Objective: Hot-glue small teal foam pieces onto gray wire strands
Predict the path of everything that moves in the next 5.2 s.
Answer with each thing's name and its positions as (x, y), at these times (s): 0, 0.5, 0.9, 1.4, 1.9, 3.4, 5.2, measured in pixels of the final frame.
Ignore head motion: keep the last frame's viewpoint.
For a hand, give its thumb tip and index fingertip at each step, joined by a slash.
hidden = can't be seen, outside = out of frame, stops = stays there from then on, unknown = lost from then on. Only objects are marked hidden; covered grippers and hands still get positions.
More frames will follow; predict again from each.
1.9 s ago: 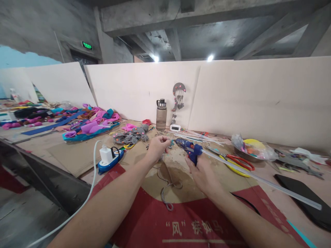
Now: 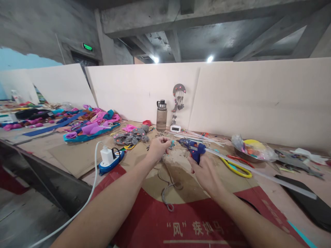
blue hot glue gun: (194, 148) (199, 156) (204, 144) (194, 149) stops
right hand: (190, 156)/(189, 158) (199, 160)/(206, 164) (197, 150)/(196, 151) (188, 155)/(187, 158) (189, 155)/(188, 160) (189, 157)/(187, 157) (188, 157)/(186, 156)

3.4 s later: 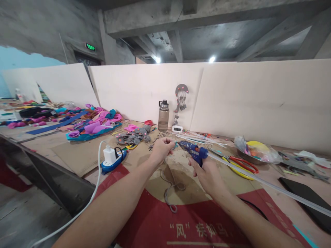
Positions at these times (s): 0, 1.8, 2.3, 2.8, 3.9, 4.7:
blue hot glue gun: (195, 151) (196, 151) (196, 151) hidden (204, 169) (204, 169)
small teal foam piece: (176, 145) (176, 145) (176, 145) (175, 143) (194, 153) (189, 150)
left hand: (177, 144)/(174, 145) (176, 144)/(174, 145) (176, 144)/(174, 146) (175, 141)/(172, 143) (187, 153)/(190, 153) (188, 148)/(185, 149)

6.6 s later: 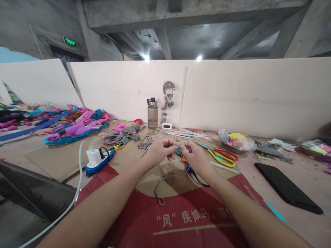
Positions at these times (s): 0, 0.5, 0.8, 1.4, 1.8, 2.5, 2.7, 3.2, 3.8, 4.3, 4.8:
blue hot glue gun: (186, 161) (186, 161) (186, 161) (186, 161) (186, 161) (186, 161) (186, 161) (185, 158) (184, 155) (187, 139) (181, 138)
small teal foam piece: (179, 149) (178, 151) (177, 152) (178, 151) (177, 152) (176, 151) (170, 146) (143, 129) (147, 128) (158, 135) (161, 136)
long gray strand: (164, 178) (164, 179) (164, 178) (163, 178) (164, 179) (163, 178) (164, 178) (163, 172) (156, 172) (156, 173) (158, 175)
left hand: (179, 148)/(177, 149) (180, 152)/(178, 153) (176, 154)/(176, 154) (174, 152)/(175, 153) (177, 152)/(176, 153) (175, 151)/(176, 154) (169, 146)/(169, 147) (142, 128)/(140, 129) (147, 127)/(145, 128) (158, 132)/(157, 135) (162, 134)/(160, 137)
right hand: (180, 147)/(182, 150) (179, 150)/(180, 152) (179, 152)/(179, 153) (181, 147)/(179, 148) (179, 149)/(179, 152) (180, 149)/(179, 147) (180, 150)/(177, 150) (172, 156)/(167, 159) (184, 160)/(191, 165) (188, 149)/(187, 148) (182, 151)/(180, 146)

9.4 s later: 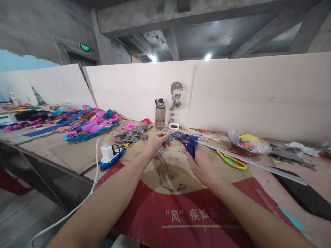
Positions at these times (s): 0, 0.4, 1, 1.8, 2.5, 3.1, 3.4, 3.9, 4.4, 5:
blue hot glue gun: (187, 141) (187, 141) (187, 141) (186, 141) (196, 141) (192, 150) (200, 152) (200, 152) (200, 152) hidden
small teal foam piece: (171, 138) (170, 137) (171, 137) (171, 138) (171, 138) (175, 140) (181, 145) (185, 145) stops
long gray strand: (167, 174) (166, 174) (167, 175) (167, 174) (166, 174) (166, 174) (169, 177) (170, 180) stops
left hand: (172, 135)/(169, 138) (171, 134)/(168, 137) (171, 135)/(168, 138) (173, 136)/(169, 139) (170, 137)/(170, 139) (174, 141)/(174, 141) (179, 145)/(182, 145) (182, 145)/(183, 143) (181, 146)/(183, 148) (184, 146)/(184, 147)
right hand: (188, 150)/(186, 147) (187, 151)/(185, 147) (187, 150)/(185, 147) (188, 152)/(186, 149) (196, 150)/(195, 149) (194, 148)/(197, 149) (183, 150)/(189, 146) (187, 148)/(188, 149) stops

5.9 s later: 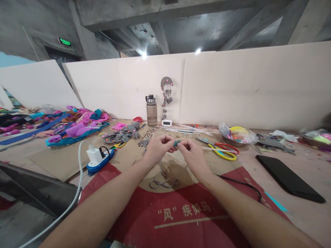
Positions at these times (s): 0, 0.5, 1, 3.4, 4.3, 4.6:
small teal foam piece: (176, 143) (176, 144) (176, 145) (187, 143) (185, 144) (183, 145)
long gray strand: (163, 179) (163, 179) (163, 178) (164, 173) stops
left hand: (177, 142)/(175, 143) (177, 143)/(176, 144) (177, 142)/(176, 144) (157, 136)/(158, 140) (150, 134)/(152, 134) (152, 136)/(153, 134)
right hand: (179, 144)/(180, 148) (179, 143)/(181, 149) (179, 143)/(181, 141) (188, 140)/(191, 144) (187, 141)/(187, 144) (186, 143)/(186, 145)

